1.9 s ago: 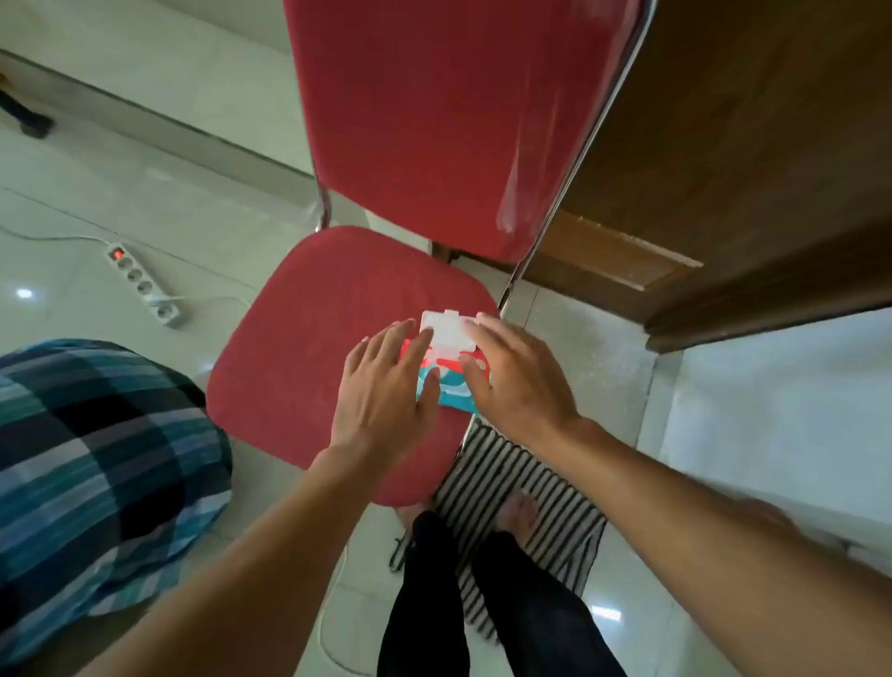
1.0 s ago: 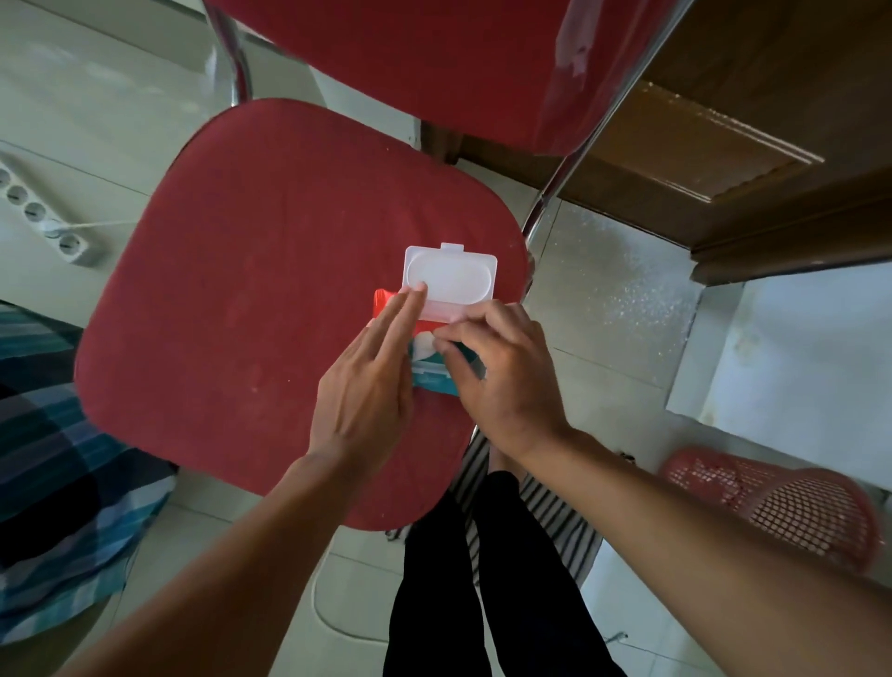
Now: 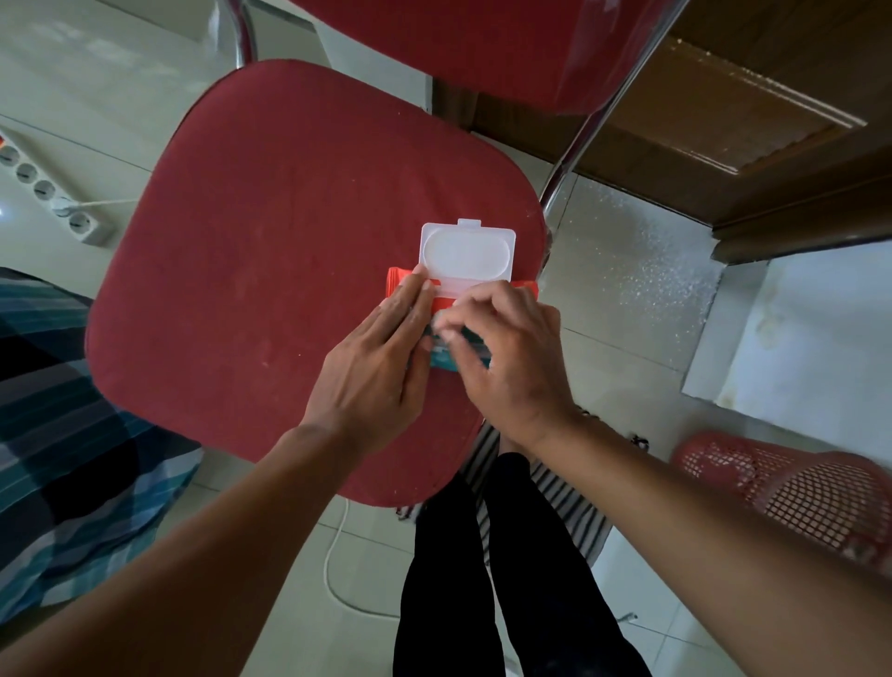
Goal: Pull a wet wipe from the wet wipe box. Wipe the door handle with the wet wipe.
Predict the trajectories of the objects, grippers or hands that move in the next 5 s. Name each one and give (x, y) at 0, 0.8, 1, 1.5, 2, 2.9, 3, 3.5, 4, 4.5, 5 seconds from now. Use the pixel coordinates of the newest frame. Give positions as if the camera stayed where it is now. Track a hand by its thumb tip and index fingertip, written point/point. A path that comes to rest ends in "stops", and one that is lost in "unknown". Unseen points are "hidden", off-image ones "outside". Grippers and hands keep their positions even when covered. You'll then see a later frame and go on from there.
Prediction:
white wet wipe: (439, 324) (467, 308) (467, 302) (483, 308) (490, 313) (520, 304) (514, 309) (560, 275) (808, 176) hidden hidden
red and teal wet wipe pack with white flip lid: (457, 321) (460, 322) (461, 322) (470, 329) (474, 330) (478, 328) (477, 329) (495, 336) (510, 350) stops
left hand: (421, 336)/(423, 285) (442, 329)/(426, 280) (450, 316)/(430, 276) (451, 317)/(441, 279) (451, 314)/(439, 278) (454, 313)/(440, 274) (454, 311)/(440, 272) (479, 305)/(484, 268) (776, 115)/(738, 141) unknown
right hand: (447, 327)/(443, 323) (495, 303)/(480, 294) (483, 296)/(478, 292) (483, 303)/(484, 302) (512, 308)/(502, 304) (540, 294)/(528, 305) (529, 301)/(514, 320) (574, 269)/(552, 281) (879, 145)/(887, 122) unknown

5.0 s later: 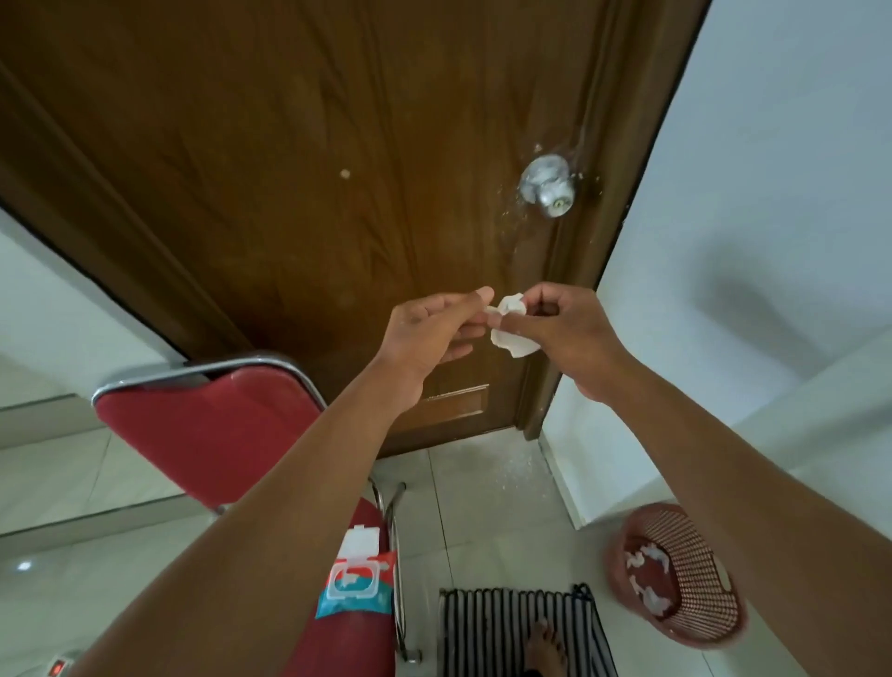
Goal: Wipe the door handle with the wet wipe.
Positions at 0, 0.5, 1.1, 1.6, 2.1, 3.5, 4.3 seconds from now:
white wet wipe: (513, 327) (569, 279) (536, 225) (566, 199) (608, 175) (562, 200) (559, 196)
left hand: (488, 291)/(493, 306) (555, 267)/(557, 258) (532, 174)/(532, 184) (517, 198)/(534, 182) (529, 164)/(556, 114) (518, 138)/(546, 101) (533, 134)/(562, 93)
right hand: (489, 313)/(504, 309) (577, 261)/(565, 256) (547, 215)/(546, 206) (603, 178)/(589, 179) (600, 147)/(599, 159) (581, 176)/(579, 165) (572, 173)/(572, 170)

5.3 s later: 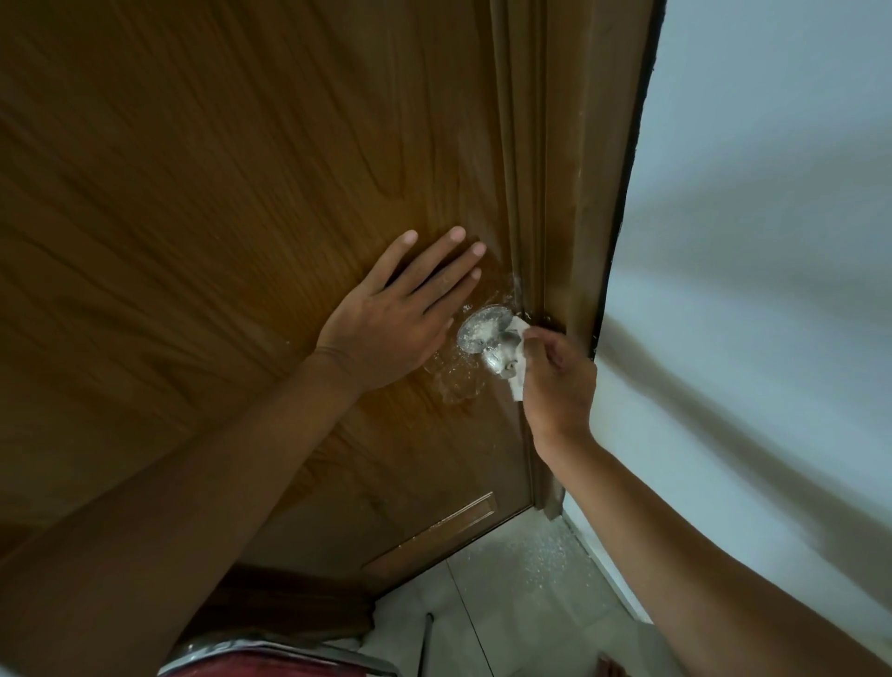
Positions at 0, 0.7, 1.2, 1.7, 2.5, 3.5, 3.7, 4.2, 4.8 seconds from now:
white wet wipe: (517, 359) (511, 360) (505, 355) (504, 375) (504, 356) (501, 357) (492, 365) (508, 384) (504, 386)
right hand: (533, 330)/(520, 326) (523, 339)/(519, 324) (510, 343)/(507, 329) (488, 366)/(484, 351) (502, 341)/(499, 329) (502, 337)/(496, 326) (494, 340)/(486, 333) (520, 341)/(512, 333) (516, 358)/(511, 345)

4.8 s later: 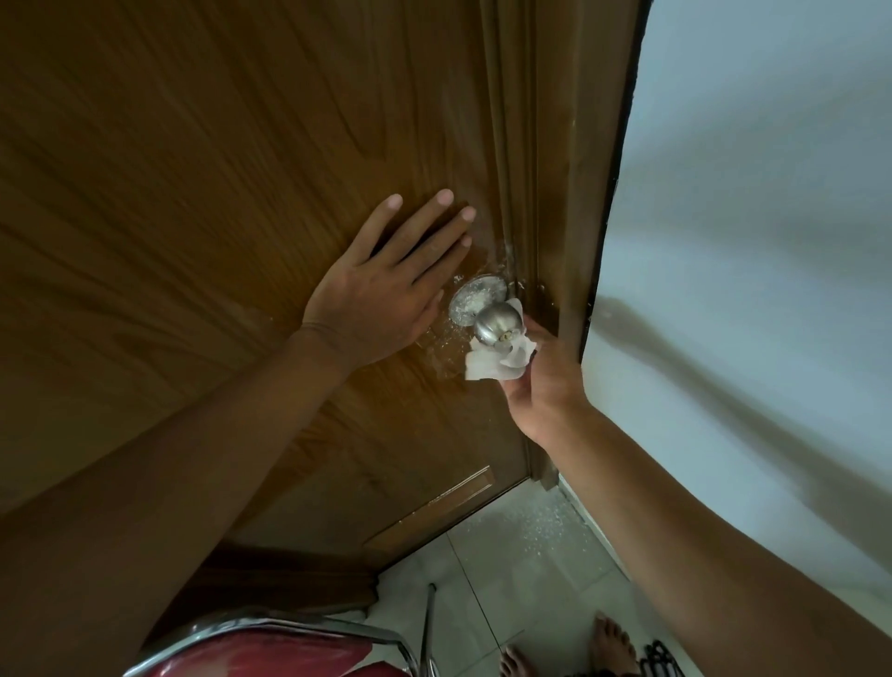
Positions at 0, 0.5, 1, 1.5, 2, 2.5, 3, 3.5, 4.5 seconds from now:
white wet wipe: (499, 357) (491, 354) (501, 358) (517, 301) (495, 325) (480, 327) (494, 323) (509, 331) (512, 346)
left hand: (443, 277)/(463, 219) (444, 278)/(463, 220) (443, 278)/(463, 223) (444, 279)/(462, 224) (445, 280)/(463, 224) (443, 280)/(462, 225) (445, 280)/(462, 224) (445, 284)/(461, 227) (485, 338)/(516, 303)
right hand: (510, 328)/(505, 316) (497, 341)/(488, 325) (515, 331)/(512, 312) (477, 344)/(471, 331) (475, 344)/(478, 317) (469, 330)/(482, 301) (497, 315)/(513, 300) (520, 316)/(526, 304) (511, 334)/(518, 330)

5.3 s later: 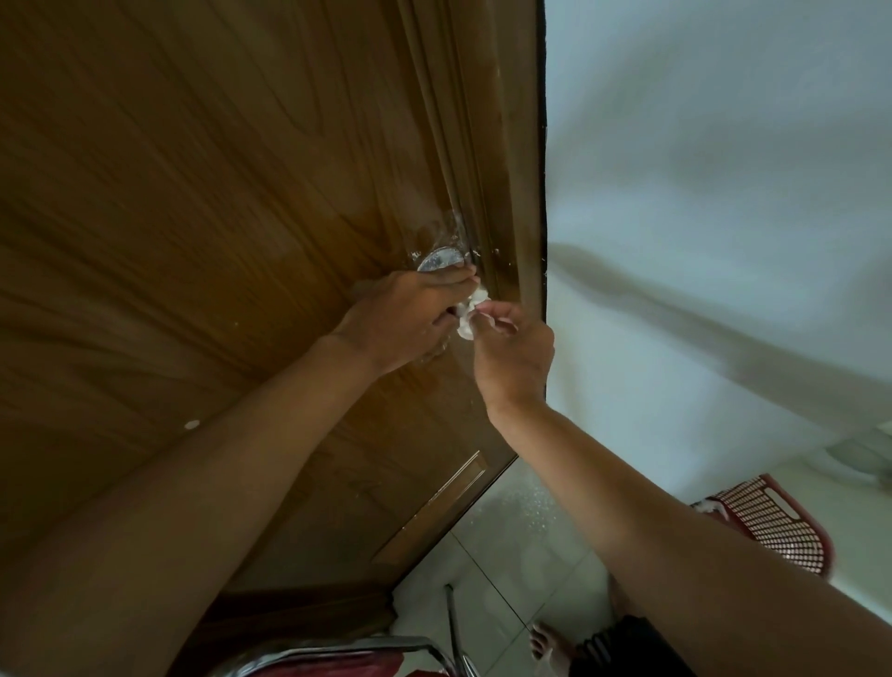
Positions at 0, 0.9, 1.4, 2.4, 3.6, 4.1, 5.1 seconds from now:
white wet wipe: (472, 313) (474, 305) (481, 305) (476, 307) (458, 303) (458, 268) (451, 269)
left hand: (453, 310)/(476, 269) (454, 311)/(474, 269) (452, 314)/(473, 273) (452, 312)/(472, 270) (391, 289)/(407, 238) (396, 285)/(409, 228) (396, 288)/(411, 229)
right hand: (474, 310)/(474, 304) (475, 300)/(475, 295) (485, 303)/(486, 297) (488, 302)/(488, 291) (443, 291)/(438, 281) (439, 268)/(448, 256) (458, 265)/(461, 264)

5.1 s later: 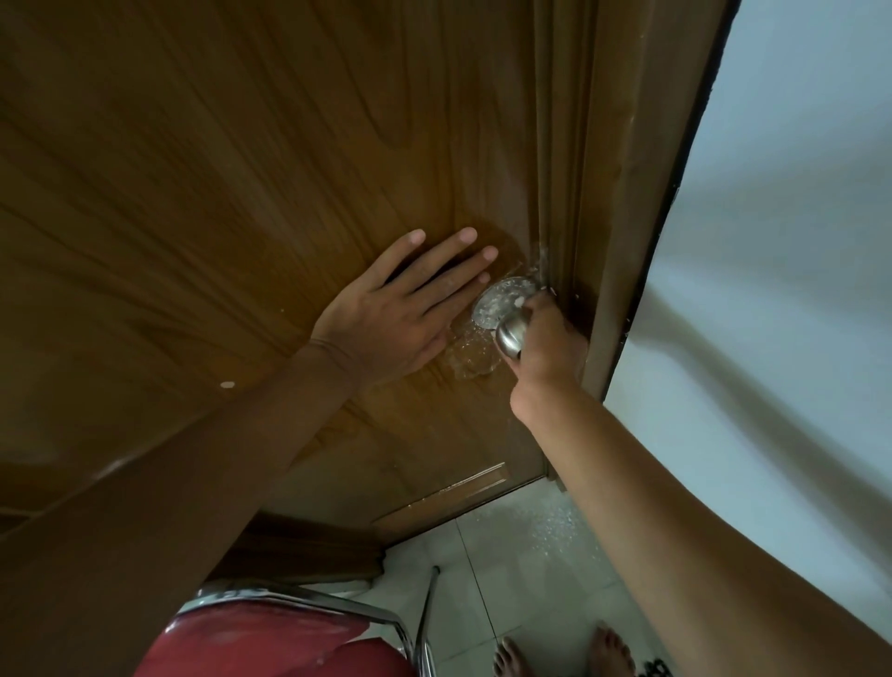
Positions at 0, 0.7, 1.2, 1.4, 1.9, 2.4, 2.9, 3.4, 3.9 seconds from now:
white wet wipe: (520, 302) (510, 318) (526, 309) (507, 303) (525, 303) (498, 310) stops
right hand: (529, 299)/(533, 299) (495, 309)/(503, 304) (508, 299)/(509, 301) (527, 301)/(527, 291) (524, 303)/(507, 309) (516, 295)/(515, 298) (501, 300)/(515, 296) (514, 298)/(522, 297) (492, 310)/(510, 297)

